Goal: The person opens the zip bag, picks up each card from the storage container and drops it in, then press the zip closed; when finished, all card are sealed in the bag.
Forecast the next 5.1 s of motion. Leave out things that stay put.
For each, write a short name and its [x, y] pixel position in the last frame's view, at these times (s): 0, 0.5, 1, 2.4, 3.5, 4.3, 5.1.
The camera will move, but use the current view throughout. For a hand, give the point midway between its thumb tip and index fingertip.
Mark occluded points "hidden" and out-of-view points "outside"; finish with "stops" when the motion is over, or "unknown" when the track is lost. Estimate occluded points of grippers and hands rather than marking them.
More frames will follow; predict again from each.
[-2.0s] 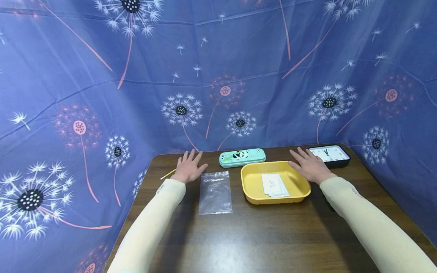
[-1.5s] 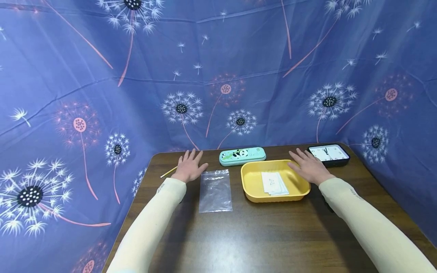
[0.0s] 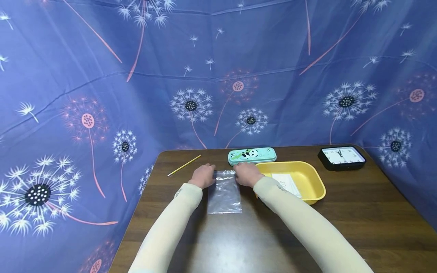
clear plastic zip bag: [225, 192] [225, 194] [225, 196] [236, 161] [237, 176] stops
left hand: [219, 176] [219, 180] [219, 182] [231, 160] [235, 183] [233, 185] [230, 186]
right hand: [241, 177] [237, 183] [238, 184] [250, 165] [244, 192] [242, 195] [232, 192]

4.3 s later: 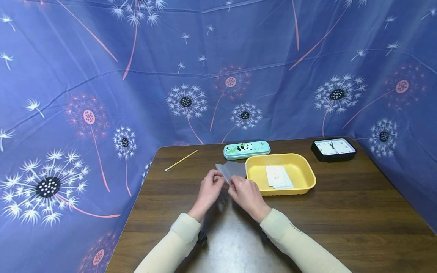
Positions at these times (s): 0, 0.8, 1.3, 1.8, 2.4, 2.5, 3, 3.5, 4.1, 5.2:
clear plastic zip bag: [230, 171] [228, 171] [226, 169] [228, 167] [223, 166] [223, 166] [226, 173] [226, 175] [224, 179] [221, 176]
left hand: [227, 178] [224, 179] [229, 179] [232, 180] [233, 182] [230, 182] [220, 180] [220, 175] [223, 171] [209, 184]
right hand: [236, 187] [226, 184] [228, 180] [232, 181] [234, 183] [235, 182] [244, 181] [242, 182] [236, 180] [244, 179]

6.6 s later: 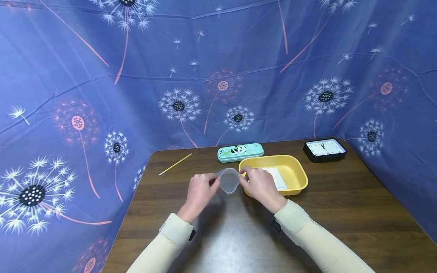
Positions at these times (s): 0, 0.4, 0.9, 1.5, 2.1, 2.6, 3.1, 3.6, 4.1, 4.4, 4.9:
white paper card: [274, 177] [274, 177] [274, 177] [274, 177] [270, 179] [271, 177] [272, 174] [272, 174] [272, 173] [263, 164] [238, 159]
right hand: [244, 176] [255, 170] [272, 167] [272, 175] [274, 179] [276, 176] [278, 169] [281, 169] [282, 170] [275, 162] [256, 159]

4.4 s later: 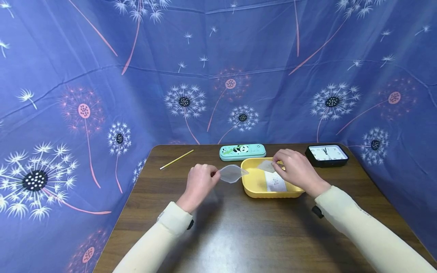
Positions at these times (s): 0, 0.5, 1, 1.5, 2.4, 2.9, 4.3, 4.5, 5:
white paper card: [268, 166] [245, 161] [235, 172] [231, 172] [231, 173] [230, 174] [233, 174] stops
right hand: [279, 164] [262, 161] [250, 172] [241, 174] [238, 176] [239, 178] [282, 175] [280, 179] [280, 179]

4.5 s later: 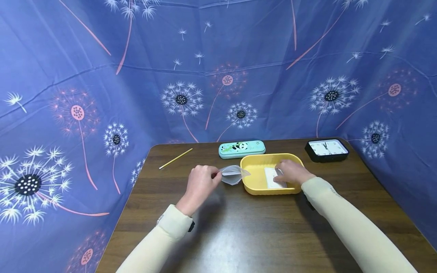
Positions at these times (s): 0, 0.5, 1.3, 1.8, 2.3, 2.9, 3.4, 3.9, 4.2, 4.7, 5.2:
white paper card: [274, 178] [274, 178] [277, 175] [280, 177] [273, 176] [250, 160] [233, 169] [229, 173] stops
right hand: [280, 176] [280, 176] [285, 171] [288, 170] [283, 170] [267, 160] [256, 171] [246, 175] stops

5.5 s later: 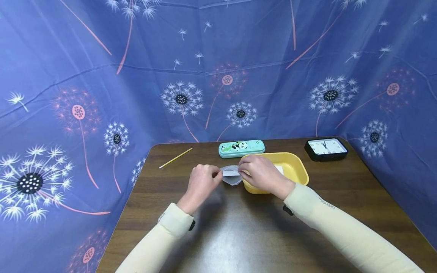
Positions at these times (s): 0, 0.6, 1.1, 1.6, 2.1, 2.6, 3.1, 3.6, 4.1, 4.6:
white paper card: [279, 170] [279, 170] [279, 170] [279, 170] [275, 175] [277, 172] [275, 173] [275, 171] [265, 160] [240, 167]
right hand: [244, 173] [265, 160] [279, 166] [282, 175] [283, 174] [282, 167] [285, 165] [284, 164] [274, 155] [259, 163]

